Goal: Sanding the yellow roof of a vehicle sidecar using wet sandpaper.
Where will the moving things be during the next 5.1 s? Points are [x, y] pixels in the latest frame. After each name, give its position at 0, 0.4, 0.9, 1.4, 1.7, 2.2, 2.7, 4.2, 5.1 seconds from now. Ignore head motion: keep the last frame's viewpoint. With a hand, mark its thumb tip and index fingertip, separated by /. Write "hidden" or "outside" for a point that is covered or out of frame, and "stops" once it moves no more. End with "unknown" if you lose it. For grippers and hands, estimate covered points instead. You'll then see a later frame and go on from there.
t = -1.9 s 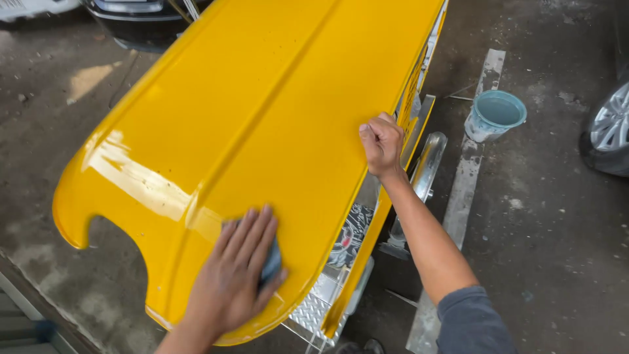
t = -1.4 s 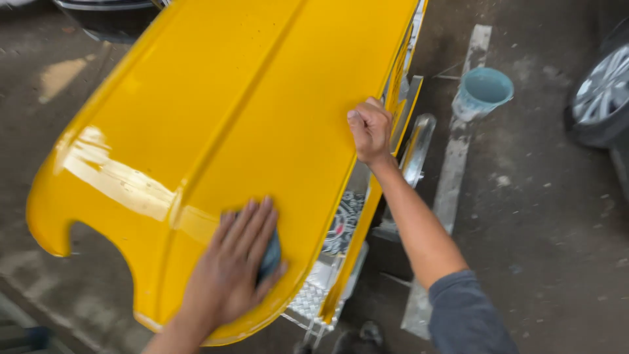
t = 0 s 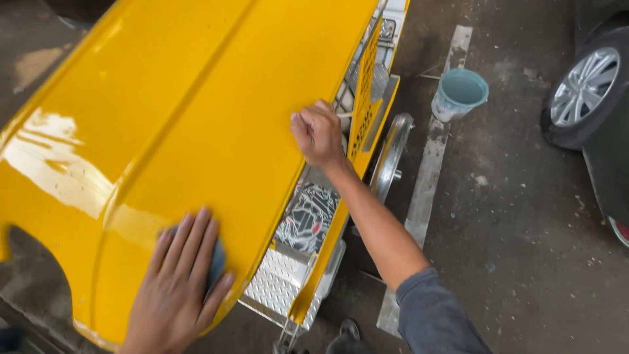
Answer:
blue-gray piece of sandpaper: [215, 262] [211, 169] [192, 167] [192, 149] [198, 187] [175, 182] [179, 159] [166, 269] [153, 281]
left hand: [235, 257]/[212, 204] [227, 181]/[199, 133] [208, 185]/[180, 138] [208, 170]/[183, 127] [212, 198]/[189, 156] [186, 189]/[151, 150] [190, 182]/[168, 144] [179, 265]/[155, 215] [166, 277]/[145, 228]
right hand: [294, 112]/[311, 128] [294, 111]/[309, 126] [291, 106]/[309, 121] [250, 121]/[267, 97] [246, 125]/[267, 98] [247, 127]/[269, 101] [248, 116]/[272, 98] [243, 140]/[265, 109] [247, 138]/[269, 108]

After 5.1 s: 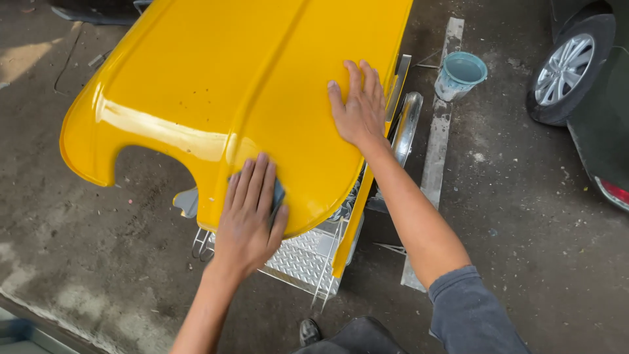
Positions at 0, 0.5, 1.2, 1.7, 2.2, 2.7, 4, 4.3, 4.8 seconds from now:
blue-gray piece of sandpaper: [276, 195] [288, 180] [306, 173] [323, 101] [359, 154] [301, 163] [265, 218] [292, 204] [280, 185]
left hand: [287, 192]/[270, 149] [296, 188]/[276, 146] [313, 182]/[292, 140] [327, 112]/[327, 91] [271, 154]/[286, 128] [251, 163]/[267, 145] [197, 302]/[209, 295] [193, 310]/[188, 297] unknown
right hand: [333, 87]/[350, 63] [345, 92]/[359, 70] [355, 92]/[367, 72] [348, 107]/[359, 80] [343, 157]/[359, 146] [276, 194]/[310, 175] [251, 234]/[283, 217] [278, 215]/[313, 201] [260, 204]/[292, 188]

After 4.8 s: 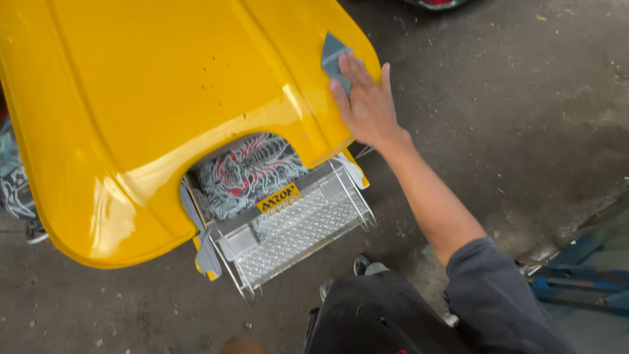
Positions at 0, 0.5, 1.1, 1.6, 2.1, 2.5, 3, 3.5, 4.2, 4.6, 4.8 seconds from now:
blue-gray piece of sandpaper: [336, 61] [333, 68] [351, 50] [322, 81] [345, 55] [349, 49] [323, 71] [332, 21] [333, 17] [335, 10] outside
right hand: [334, 91]/[343, 61] [333, 92]/[343, 64] [338, 77]/[349, 49] [323, 95]/[336, 58] [339, 83]/[346, 56] [345, 71]/[348, 51] [325, 97]/[334, 62] [339, 41]/[337, 10] [341, 30]/[321, 4] [346, 32]/[325, 8] outside

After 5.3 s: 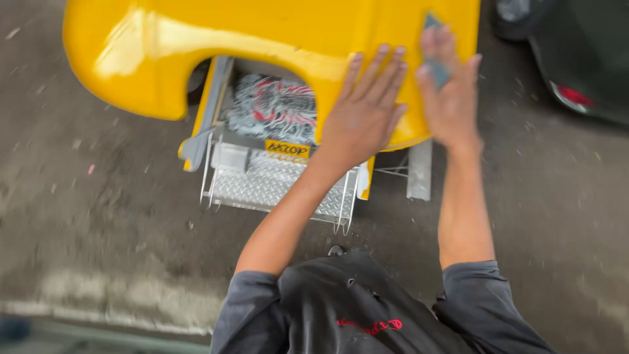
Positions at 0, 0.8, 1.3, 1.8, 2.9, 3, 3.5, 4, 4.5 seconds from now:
blue-gray piece of sandpaper: [434, 54] [446, 149] [413, 154] [392, 193] [393, 184] [409, 122] [411, 111] [391, 175] [410, 159]
left hand: [405, 115]/[403, 73] [381, 122]/[391, 101] [382, 110]/[385, 89] [382, 115]/[381, 93] [380, 101]/[380, 78] [379, 105]/[380, 81] [372, 103]/[378, 77] [372, 97]/[375, 70] [380, 101]/[380, 77]
right hand: [426, 70]/[437, 35] [423, 166]/[435, 133] [388, 185]/[399, 154] [385, 209]/[386, 176] [387, 204]/[385, 170] [398, 165]/[399, 127] [401, 148]/[401, 110] [395, 193]/[390, 157] [404, 186]/[407, 151]

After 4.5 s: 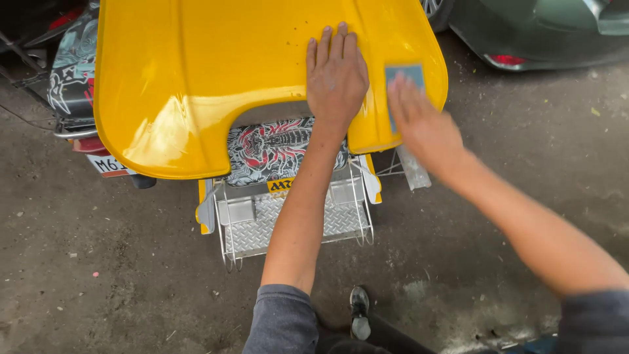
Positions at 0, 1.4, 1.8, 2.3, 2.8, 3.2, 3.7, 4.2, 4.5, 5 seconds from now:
blue-gray piece of sandpaper: [403, 87] [397, 112] [391, 43] [430, 43] [411, 72] [384, 89] [383, 123] [411, 118] [426, 120] [391, 138]
left hand: [357, 48]/[349, 29] [355, 55]/[347, 36] [346, 71]/[335, 52] [445, 118]/[397, 101] [456, 148]/[416, 133] [355, 129]/[347, 121] [335, 71]/[330, 59] [336, 68]/[332, 60] [335, 71]/[332, 61] [336, 74]/[331, 60]
right hand: [407, 115]/[397, 79] [401, 140]/[386, 106] [416, 70]/[387, 37] [439, 55]/[433, 40] [450, 68]/[427, 57] [413, 118]/[391, 115] [404, 128]/[379, 124] [442, 144]/[399, 141] [437, 155]/[412, 143] [424, 166]/[394, 154]

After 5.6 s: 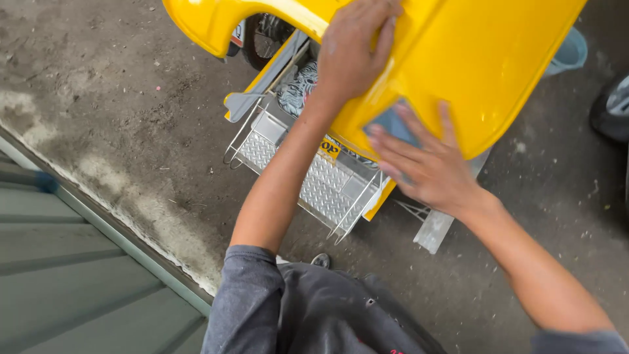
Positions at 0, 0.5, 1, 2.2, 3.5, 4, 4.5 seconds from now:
blue-gray piece of sandpaper: [394, 126] [423, 98] [453, 77] [462, 111] [461, 133] [532, 76] [535, 74]
left hand: [390, 21]/[394, 9] [396, 23]/[401, 13] [415, 8]/outside [428, 34]/[436, 23] [424, 35]/[432, 26] [418, 49]/[430, 29] unknown
right hand: [394, 168]/[382, 142] [407, 144]/[397, 116] [414, 126]/[420, 97] [413, 116]/[473, 108] [441, 129]/[497, 112] [492, 87]/[542, 65] [499, 93]/[548, 59]

